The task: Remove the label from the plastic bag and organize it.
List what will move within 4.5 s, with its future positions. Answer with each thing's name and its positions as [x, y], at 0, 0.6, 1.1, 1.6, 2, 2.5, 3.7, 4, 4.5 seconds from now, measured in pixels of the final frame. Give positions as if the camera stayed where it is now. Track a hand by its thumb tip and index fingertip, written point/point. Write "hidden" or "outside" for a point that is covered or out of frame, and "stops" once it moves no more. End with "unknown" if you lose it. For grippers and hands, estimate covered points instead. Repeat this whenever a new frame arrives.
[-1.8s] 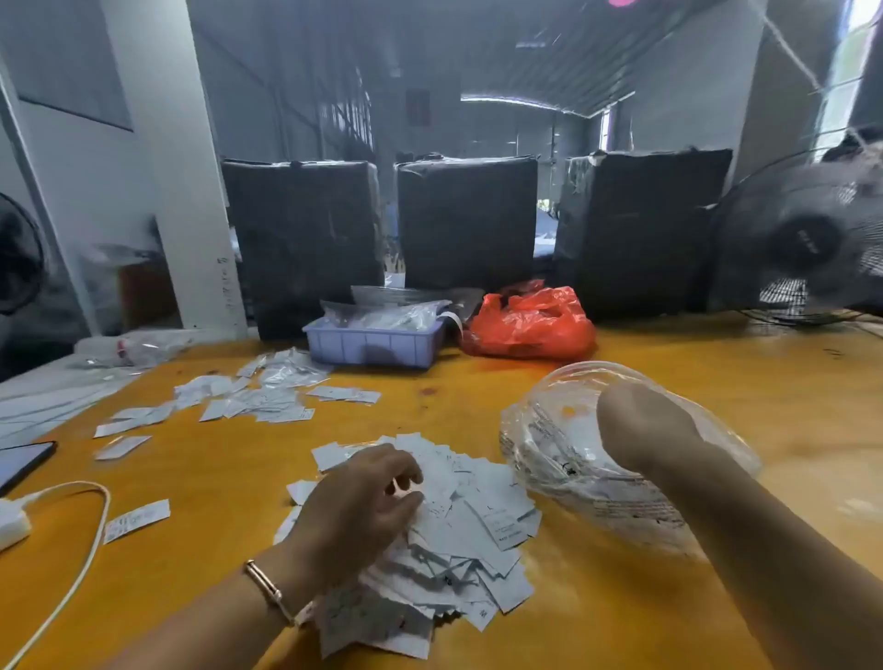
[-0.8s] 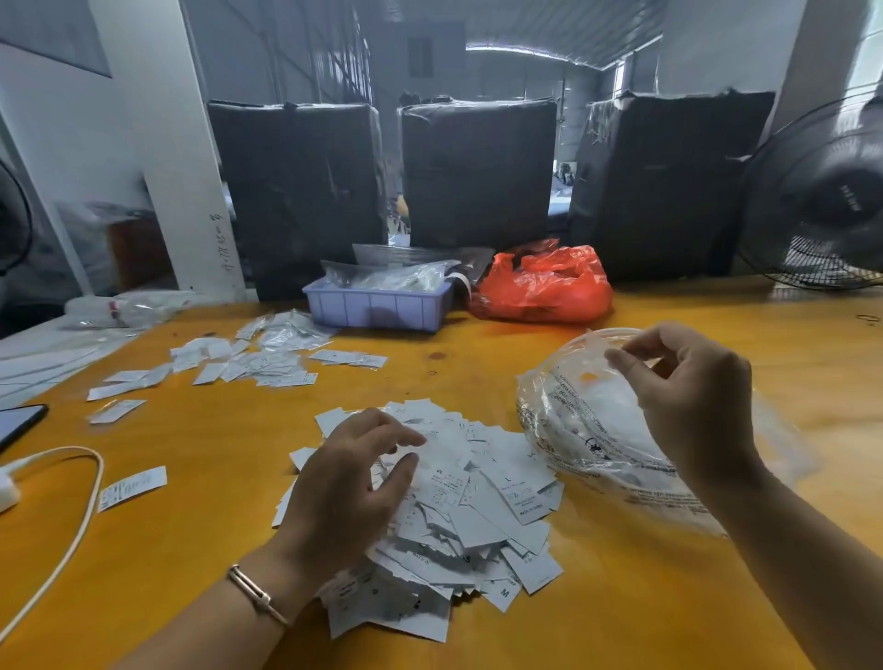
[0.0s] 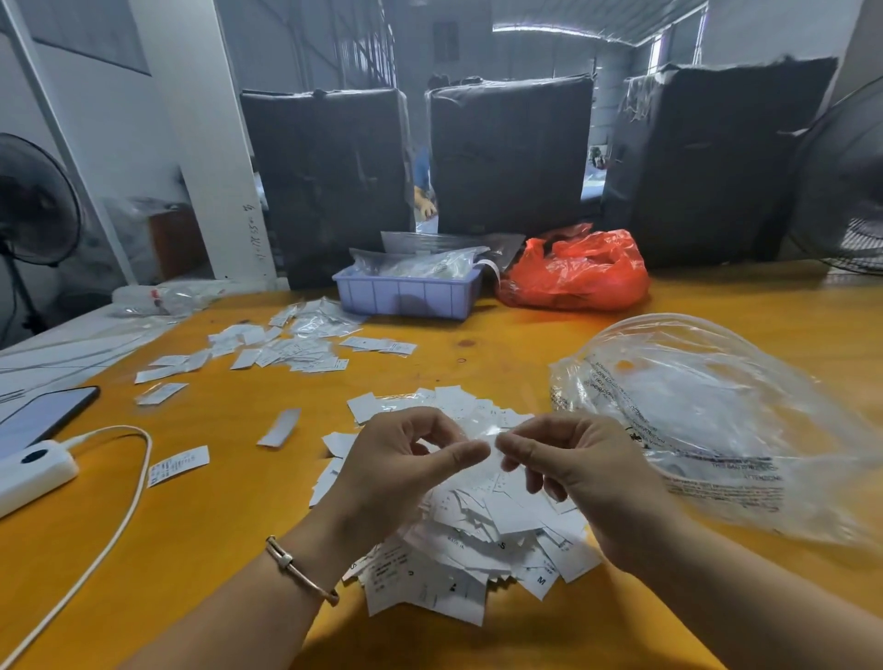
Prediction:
white printed paper label: hidden [540, 478] [536, 479] [531, 461] [532, 448] [551, 430] [534, 463] [534, 466] [515, 457]
small clear plastic sleeve: [486, 432] [455, 419] [455, 419] [469, 423] [463, 435] [471, 431] [477, 438] [482, 448] [475, 458]
left hand: [488, 446]/[470, 456] [453, 422]/[442, 438] [457, 431]/[452, 431] [463, 430]/[464, 428] [457, 436]/[450, 440] [454, 425]/[455, 436] [475, 433]/[469, 444] [476, 443]/[474, 456] [481, 447]/[482, 452]
right hand: [501, 441]/[495, 451] [527, 482]/[552, 460] [527, 491]/[540, 456] [528, 468]/[527, 419] [534, 432]/[539, 434] [541, 414]/[529, 415] [513, 442]/[515, 452] [515, 446]/[506, 452] [519, 442]/[493, 416]

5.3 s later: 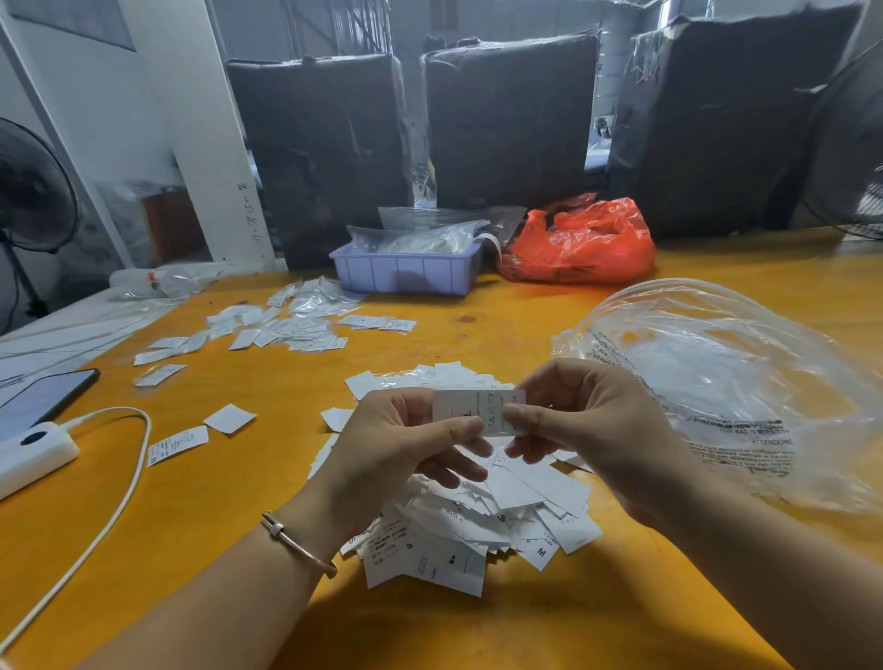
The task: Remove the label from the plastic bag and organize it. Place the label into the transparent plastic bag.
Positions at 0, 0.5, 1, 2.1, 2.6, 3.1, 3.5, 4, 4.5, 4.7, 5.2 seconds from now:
white printed paper label: [477, 412] [461, 423] [470, 428] [258, 451] stops
small clear plastic sleeve: [472, 417] [464, 423] [473, 428] [262, 450] stops
white paper label marked M: hidden hidden hidden hidden hidden [481, 438] [474, 433] [466, 424] [467, 425] [466, 419] [459, 409]
small clear plastic sleeve: hidden hidden hidden hidden hidden hidden hidden hidden [629, 343] [578, 351] [505, 422]
left hand: [477, 421]/[489, 411] [482, 426]/[488, 421] [473, 407]/[470, 417] [253, 434]/[262, 414] [479, 433]/[459, 404] [492, 450]/[480, 425] [471, 430]/[460, 442] [460, 419]/[449, 438] [462, 419]/[459, 435] [465, 410]/[459, 428] [459, 400]/[457, 414]
right hand: [510, 410]/[512, 404] [507, 406]/[502, 425] [504, 417]/[501, 425] [509, 431]/[511, 444] [469, 462]/[470, 429] [632, 370]/[612, 362] [675, 391]/[673, 393] [662, 365]/[659, 381] [631, 332]/[653, 333] [585, 346]/[594, 330] [520, 422]/[508, 405]

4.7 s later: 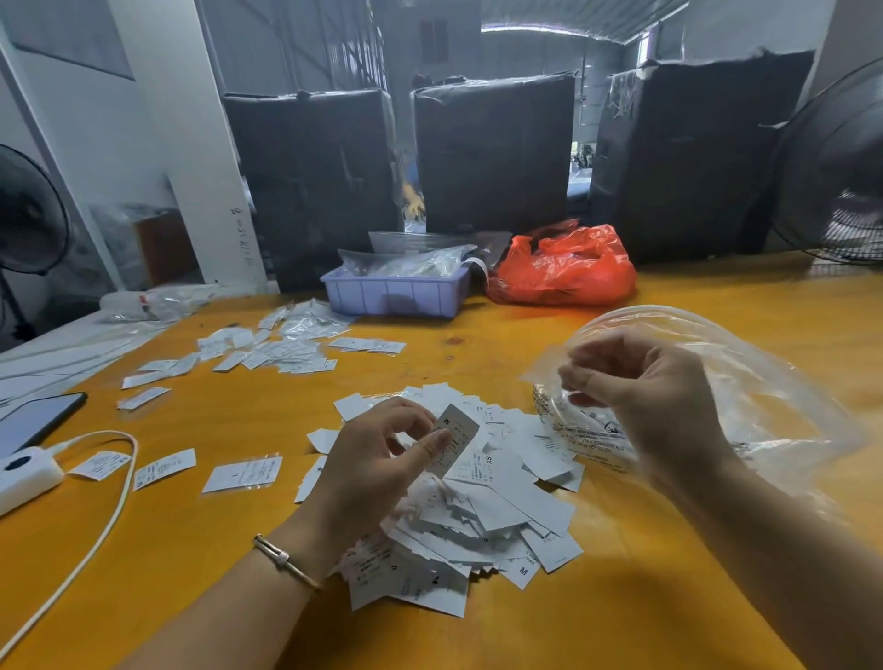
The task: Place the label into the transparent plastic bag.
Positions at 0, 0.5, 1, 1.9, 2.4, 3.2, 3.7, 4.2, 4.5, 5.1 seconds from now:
white paper label marked M: [450, 439] [441, 431] [460, 444] [457, 438] [495, 426] [486, 462] [500, 457] [485, 449] [494, 433] [495, 433]
small clear plastic sleeve: [555, 373] [487, 443] [475, 449] [454, 441] [442, 430] [448, 455] [454, 459] [460, 449] [444, 435] [445, 432]
left hand: [449, 431]/[443, 449] [441, 422]/[440, 435] [454, 438]/[462, 441] [454, 434]/[461, 435] [438, 430]/[426, 393] [450, 439]/[455, 441] [442, 439]/[468, 453] [458, 446]/[454, 447] [439, 420]/[450, 410] [448, 434]/[450, 400]
right hand: [561, 369]/[569, 354] [501, 442]/[490, 426] [484, 435]/[484, 447] [479, 432]/[481, 429] [493, 434]/[508, 425] [477, 451]/[480, 465] [475, 452]/[493, 463] [480, 454]/[482, 452] [492, 435]/[493, 443] [493, 434]/[513, 449]

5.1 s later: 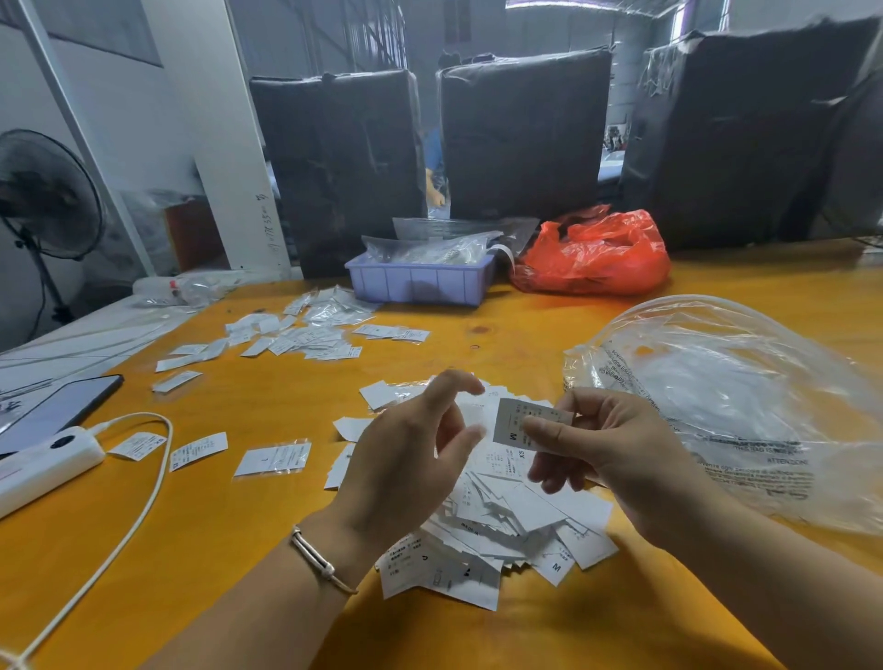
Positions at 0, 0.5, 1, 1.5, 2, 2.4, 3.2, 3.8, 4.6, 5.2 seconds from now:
white paper label marked M: [531, 426] [522, 447] [542, 427] [532, 411] [532, 417] [534, 413] [538, 419] [550, 403] [510, 449] [508, 448]
small clear plastic sleeve: [477, 423] [497, 445] [486, 430] [490, 433] [497, 448] [497, 440] [503, 446] [489, 418] [468, 406] [486, 431]
left hand: [480, 425]/[483, 390] [491, 445]/[501, 445] [472, 418]/[488, 403] [494, 427]/[473, 419] [485, 462]/[490, 383] [498, 440]/[505, 388] [514, 444]/[506, 396] [482, 422]/[478, 364] [466, 391]/[475, 344] [514, 413]/[505, 425]
right hand: [529, 427]/[549, 443] [515, 458]/[512, 457] [544, 412]/[538, 367] [526, 416]/[533, 406] [528, 415]/[520, 418] [533, 408]/[521, 409] [533, 404]/[535, 408] [539, 400]/[543, 399] [515, 455]/[500, 451] [518, 445]/[501, 442]

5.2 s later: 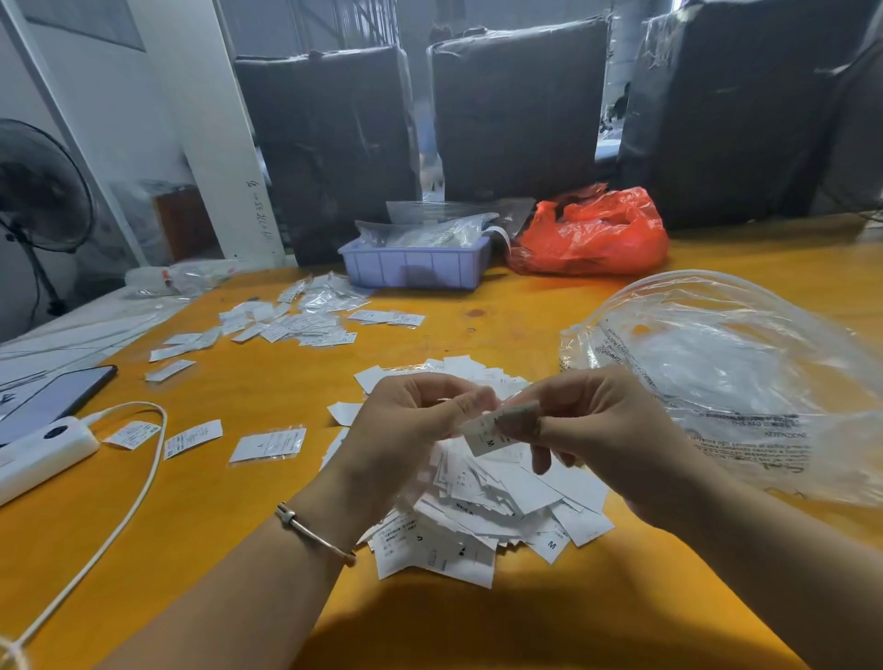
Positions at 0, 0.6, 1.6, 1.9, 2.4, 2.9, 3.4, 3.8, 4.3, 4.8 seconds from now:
white paper label marked M: [499, 427] [537, 367] [515, 428] [508, 423] [536, 351] [514, 381] [528, 384] [547, 323] [537, 351] [542, 345]
small clear plastic sleeve: [479, 412] [513, 426] [508, 428] [505, 423] [499, 414] [500, 407] [512, 418] [506, 408] [507, 413] [513, 416]
left hand: [506, 392]/[498, 405] [509, 414]/[506, 418] [506, 409]/[512, 421] [495, 391]/[509, 405] [487, 378]/[497, 417] [498, 392]/[491, 409] [500, 405]/[503, 417] [508, 420]/[504, 423] [510, 423]/[505, 422] [512, 427]/[510, 430]
right hand: [509, 424]/[493, 422] [545, 362]/[533, 358] [518, 410]/[504, 403] [532, 393]/[511, 382] [558, 342]/[561, 318] [502, 411]/[495, 400] [527, 376]/[520, 380] [564, 338]/[567, 284] [548, 357]/[549, 340] [556, 352]/[562, 338]

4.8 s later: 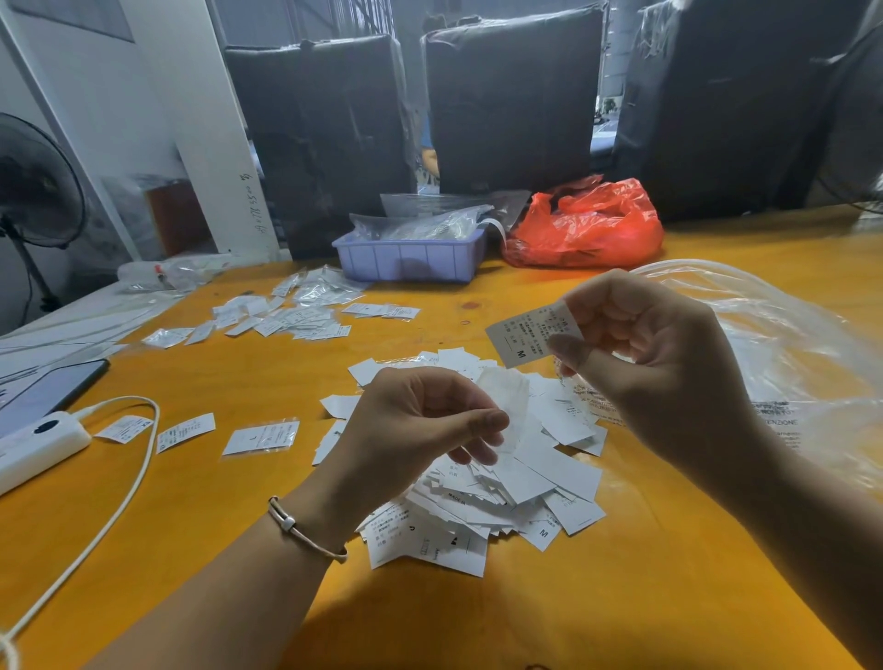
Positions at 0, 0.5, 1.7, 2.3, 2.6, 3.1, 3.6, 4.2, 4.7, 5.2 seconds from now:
white paper label marked M: [533, 333] [530, 346] [513, 384] [491, 417] [488, 435] [488, 404] [497, 412] [493, 424] [504, 416] [497, 399]
small clear plastic sleeve: [504, 405] [500, 402] [499, 419] [491, 422] [488, 435] [488, 404] [497, 410] [490, 422] [500, 412] [495, 396]
left hand: [503, 416]/[501, 419] [500, 414]/[498, 413] [500, 410]/[504, 411] [501, 412]/[504, 416] [508, 407]/[505, 419] [486, 388]/[493, 384] [491, 398]/[498, 370] [487, 386]/[493, 393] [496, 396]/[498, 403] [481, 384]/[487, 376]
right hand: [547, 340]/[552, 326] [545, 357]/[546, 337] [529, 394]/[531, 374] [513, 390]/[498, 375] [500, 402]/[479, 393] [509, 394]/[503, 363] [509, 402]/[507, 363] [501, 407]/[496, 364] [497, 396]/[491, 361] [496, 411]/[504, 390]

